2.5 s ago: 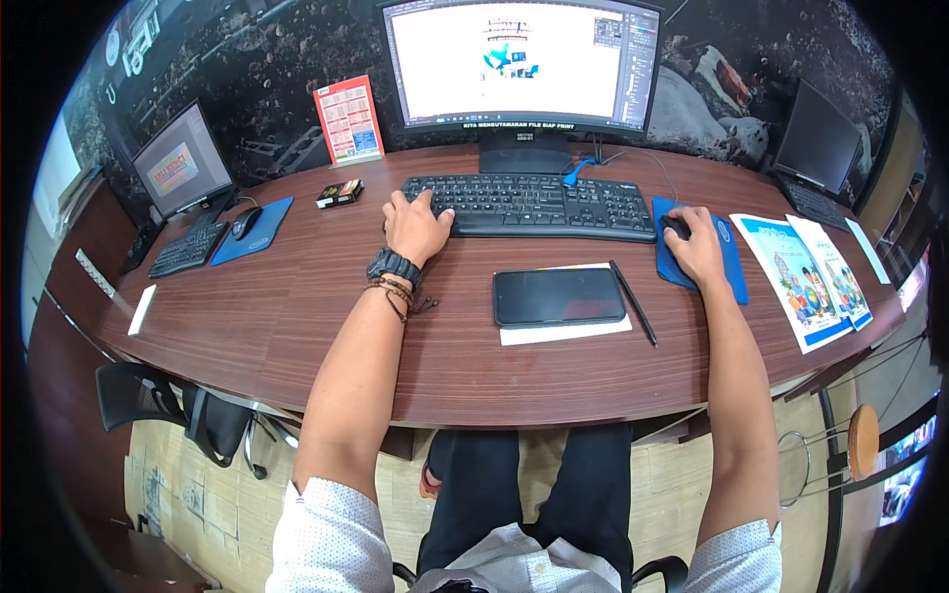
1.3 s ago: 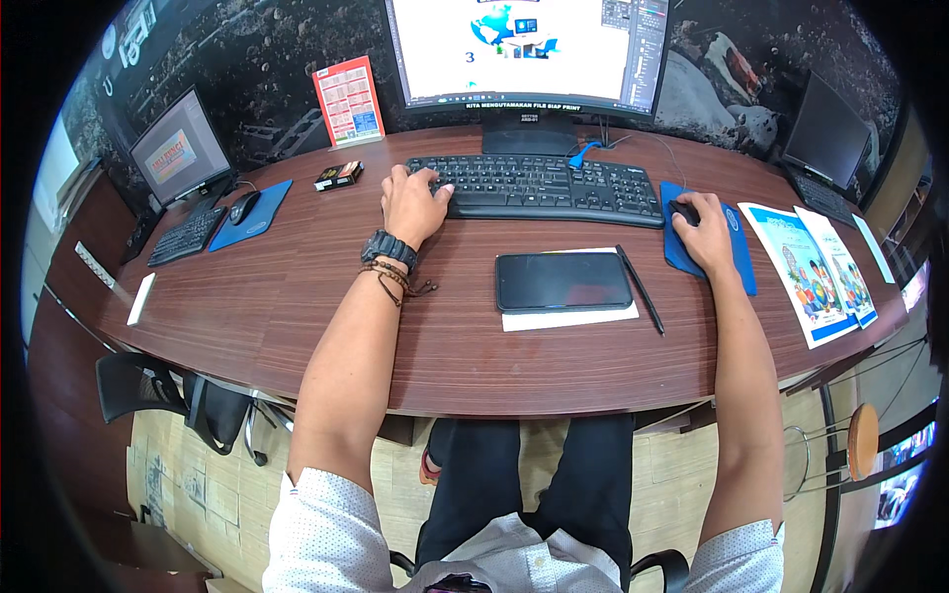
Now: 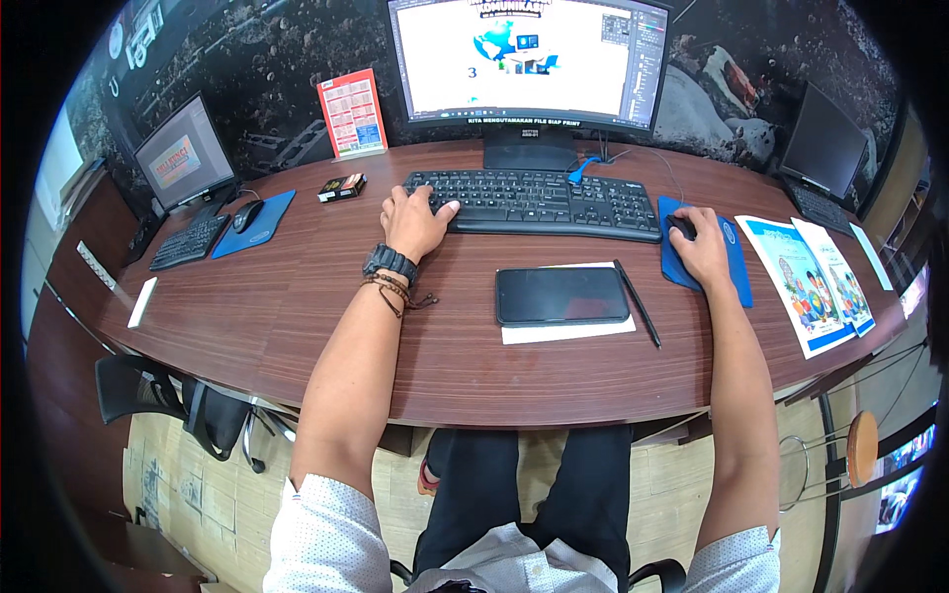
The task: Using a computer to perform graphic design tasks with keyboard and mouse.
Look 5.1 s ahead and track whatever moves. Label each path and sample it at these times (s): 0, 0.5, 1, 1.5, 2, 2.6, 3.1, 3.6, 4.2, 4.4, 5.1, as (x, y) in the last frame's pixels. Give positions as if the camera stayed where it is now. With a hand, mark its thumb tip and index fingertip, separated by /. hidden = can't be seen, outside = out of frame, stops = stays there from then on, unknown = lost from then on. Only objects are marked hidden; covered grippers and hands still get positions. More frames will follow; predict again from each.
left hand: (454, 207)/(428, 193) (453, 207)/(426, 191) (454, 208)/(428, 193) (452, 207)/(424, 192) (455, 208)/(429, 193) (455, 210)/(430, 190) (465, 204)/(456, 191) (483, 201)/(460, 187) (477, 203)/(454, 193) (477, 201)/(455, 191) (466, 198)/(452, 196)
right hand: (677, 231)/(681, 213) (676, 232)/(679, 215) (677, 232)/(680, 215) (680, 231)/(687, 216) (677, 231)/(681, 214) (678, 234)/(681, 216) (678, 233)/(682, 216) (679, 232)/(681, 216) (678, 232)/(681, 216) (678, 231)/(682, 214) (494, 215)/(491, 205)

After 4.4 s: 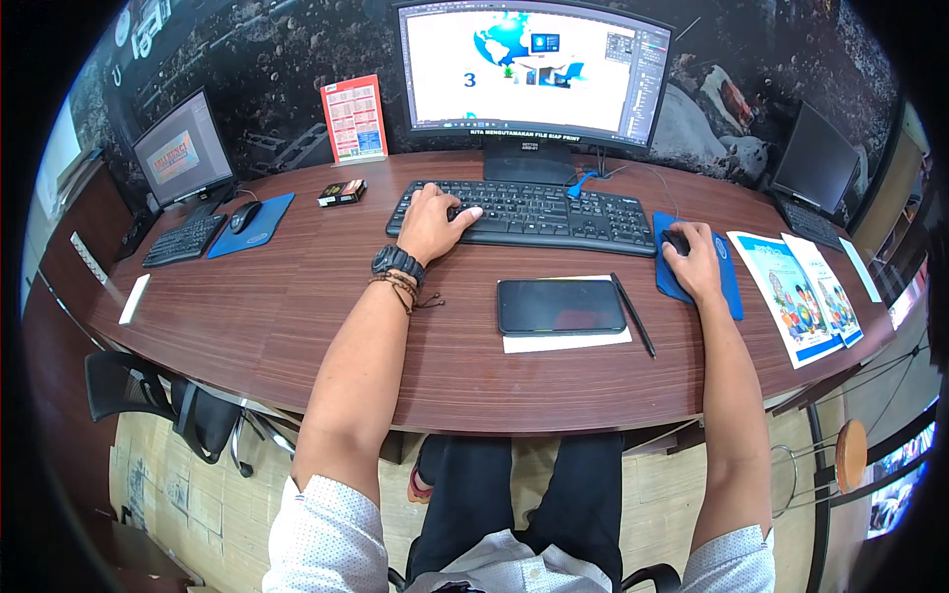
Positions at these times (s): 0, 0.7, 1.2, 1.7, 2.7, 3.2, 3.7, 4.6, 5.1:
right hand: (671, 247)/(675, 231) (493, 228)/(490, 218) (528, 215)/(518, 211) (567, 218)/(556, 216) (669, 249)/(672, 232) (676, 250)/(682, 235) stops

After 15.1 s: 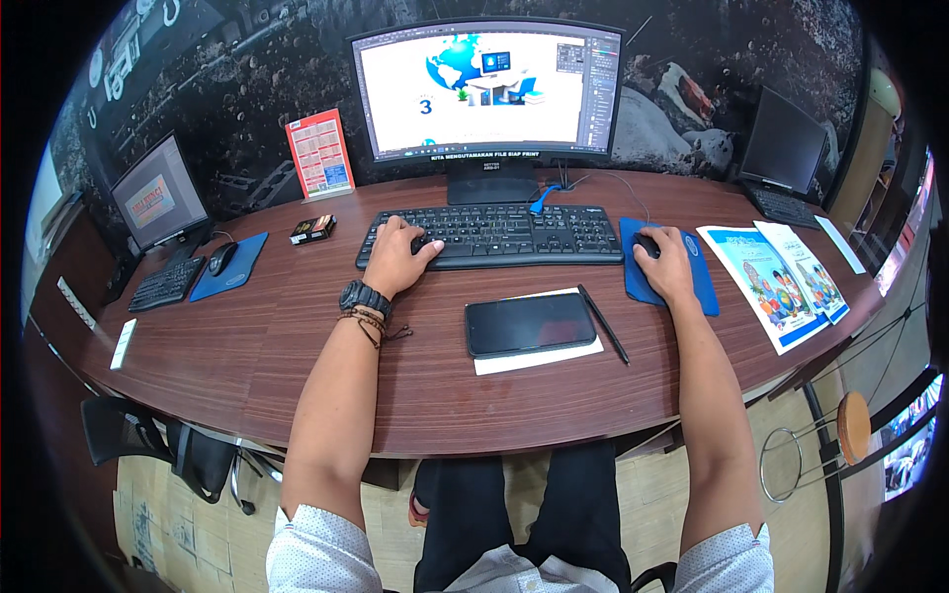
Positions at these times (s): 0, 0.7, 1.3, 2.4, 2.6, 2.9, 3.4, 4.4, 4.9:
right hand: (639, 248)/(644, 232) (636, 244)/(640, 224) (506, 296)/(493, 261) (497, 242)/(498, 237) (481, 238)/(479, 230) (465, 238)/(471, 226) (513, 228)/(527, 222) (514, 224)/(521, 217) (461, 246)/(456, 236)

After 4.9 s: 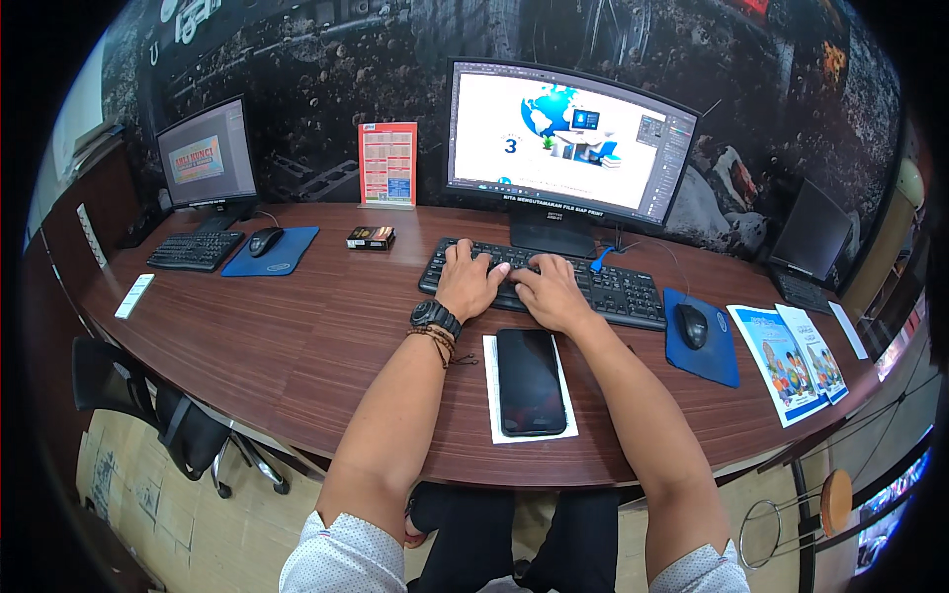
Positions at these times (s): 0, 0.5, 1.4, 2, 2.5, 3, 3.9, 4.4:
left hand: (506, 269)/(487, 262) (510, 270)/(496, 269) (502, 270)/(488, 269) (497, 272)/(489, 268) (512, 274)/(482, 265) (508, 276)/(486, 263) (504, 285)/(468, 259) (506, 276)/(466, 254)
right hand: (522, 288)/(517, 277) (534, 283)/(535, 269) (573, 279)/(570, 268) (529, 283)/(530, 272) (529, 276)/(539, 261) (654, 288)/(658, 283) (677, 321)/(681, 306) (677, 321)/(680, 306)

